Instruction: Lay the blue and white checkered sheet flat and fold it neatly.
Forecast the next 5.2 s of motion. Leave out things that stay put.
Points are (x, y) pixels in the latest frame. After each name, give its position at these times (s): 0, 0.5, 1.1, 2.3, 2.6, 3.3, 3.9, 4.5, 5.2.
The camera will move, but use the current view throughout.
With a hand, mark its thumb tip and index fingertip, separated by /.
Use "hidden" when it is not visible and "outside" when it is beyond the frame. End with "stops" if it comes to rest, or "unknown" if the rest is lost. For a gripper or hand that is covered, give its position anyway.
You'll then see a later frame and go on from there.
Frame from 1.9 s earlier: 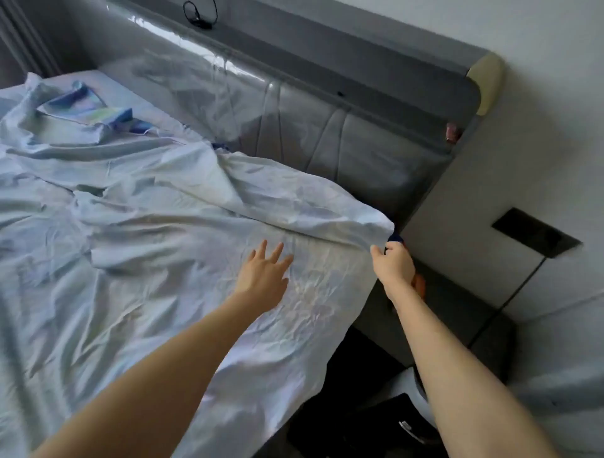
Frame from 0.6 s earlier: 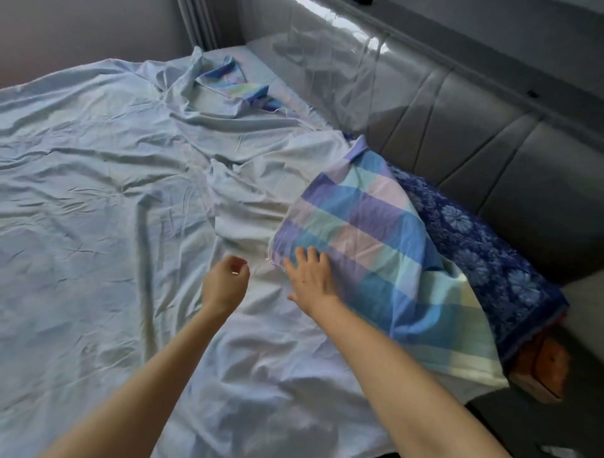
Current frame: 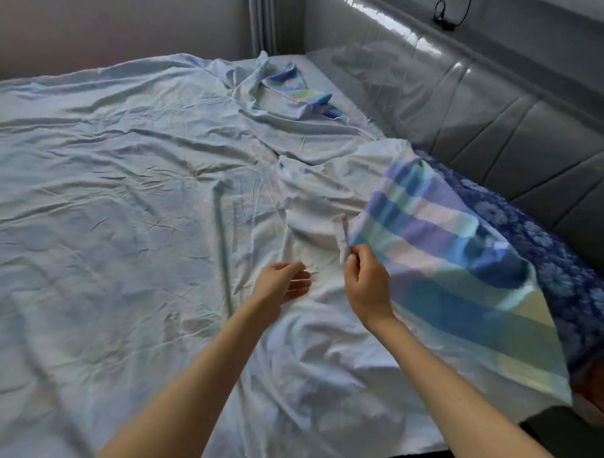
blue and white checkered sheet: (217, 236) outside hidden hidden outside outside hidden hidden hidden
left hand: (301, 263)/(305, 270) (162, 349)/(137, 355) outside outside outside outside unknown
right hand: (354, 256)/(347, 261) (131, 413)/(108, 442) outside unknown

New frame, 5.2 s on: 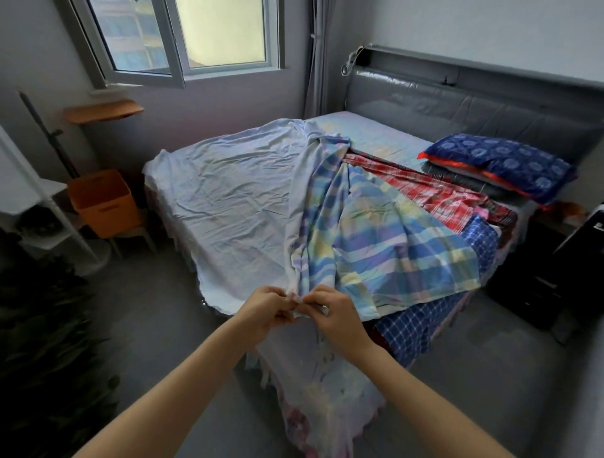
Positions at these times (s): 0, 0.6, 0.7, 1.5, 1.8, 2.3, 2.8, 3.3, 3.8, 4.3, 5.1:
blue and white checkered sheet: (307, 212) (314, 206) (320, 206) (353, 201) (369, 200) (364, 206) (340, 244) (355, 257) (366, 245) (393, 235) (406, 222)
left hand: (296, 306)/(302, 302) (316, 276)/(307, 273) (317, 263)/(305, 260) (316, 230)/(318, 228) (324, 228)/(337, 224) (291, 302)/(301, 300) (338, 377)/(327, 373) (387, 307)/(383, 304) (407, 271)/(408, 267) (411, 283)/(403, 276) (478, 219)/(482, 211)
right hand: (298, 302)/(297, 297) (338, 288)/(336, 287) (345, 277)/(343, 277) (384, 263)/(377, 277) (403, 258)/(401, 266) (423, 253)/(428, 250) (408, 334)/(409, 332) (448, 305)/(445, 311) (462, 277)/(463, 280) (523, 235)/(520, 234) (536, 232)/(537, 226)

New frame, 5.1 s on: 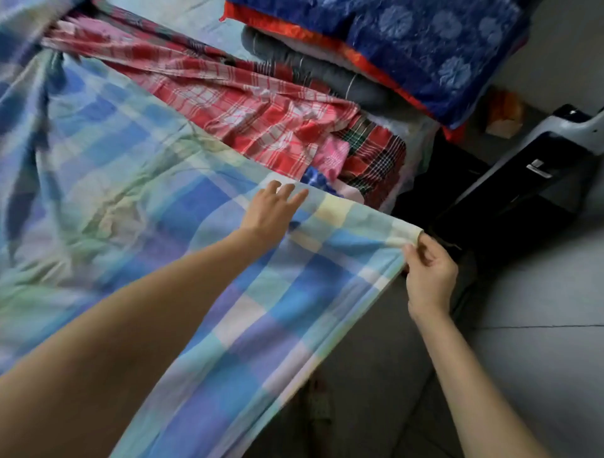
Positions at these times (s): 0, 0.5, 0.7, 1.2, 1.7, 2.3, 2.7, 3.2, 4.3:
blue and white checkered sheet: (160, 217) (200, 219) (172, 214) (81, 251) (81, 251) (51, 239) (48, 274) (55, 234) (81, 186)
left hand: (289, 212)/(301, 184) (321, 172)/(316, 176) (321, 188)/(321, 185) (175, 215)/(177, 206) outside unknown
right hand: (403, 246)/(407, 232) (391, 256)/(393, 251) (380, 264)/(382, 261) (285, 277)/(281, 277) outside outside outside outside outside

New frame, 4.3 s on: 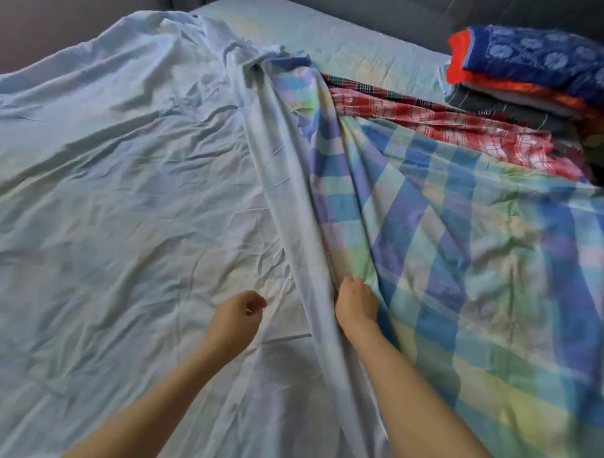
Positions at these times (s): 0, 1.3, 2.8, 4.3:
blue and white checkered sheet: (283, 236) (216, 242) (186, 235) (159, 207)
left hand: (258, 306)/(267, 303) outside outside outside
right hand: (352, 284)/(350, 279) (114, 379)/(123, 380) (5, 193)/outside outside

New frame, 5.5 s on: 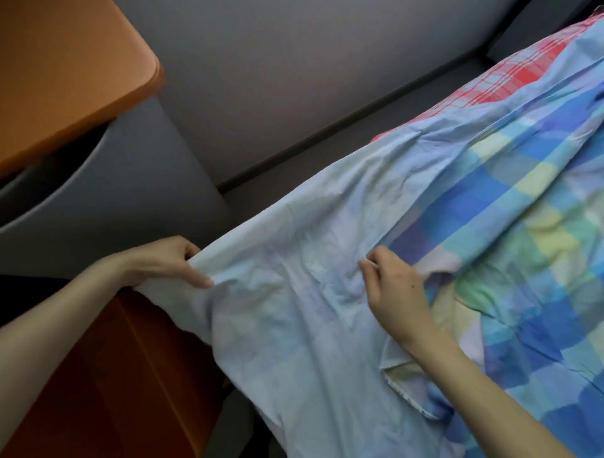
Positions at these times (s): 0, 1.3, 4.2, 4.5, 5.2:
blue and white checkered sheet: (434, 274) (389, 385) outside hidden outside
left hand: (215, 289)/(209, 280) (39, 311)/(50, 311) unknown
right hand: (364, 257)/(369, 272) outside outside outside outside

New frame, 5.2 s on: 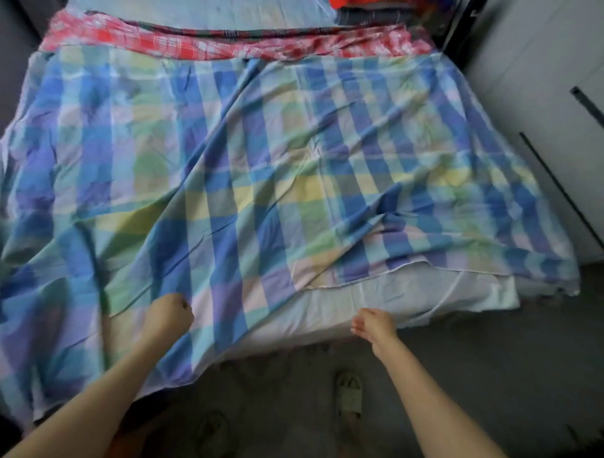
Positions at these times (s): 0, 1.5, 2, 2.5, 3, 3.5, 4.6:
blue and white checkered sheet: (278, 198) (344, 234) (406, 222) (444, 213) (468, 217) (476, 215) (526, 212)
left hand: (182, 309)/(185, 318) (324, 377)/(328, 381) (400, 312)/(399, 312) (443, 284)/(436, 276) (450, 290)/(445, 283) (495, 268)/(492, 267) (533, 267)/(525, 252)
right hand: (359, 315)/(356, 315) (442, 338)/(440, 341) (497, 304)/(498, 306) (514, 274)/(526, 278) (546, 286)/(542, 288) (556, 276)/(558, 280) (599, 277)/outside

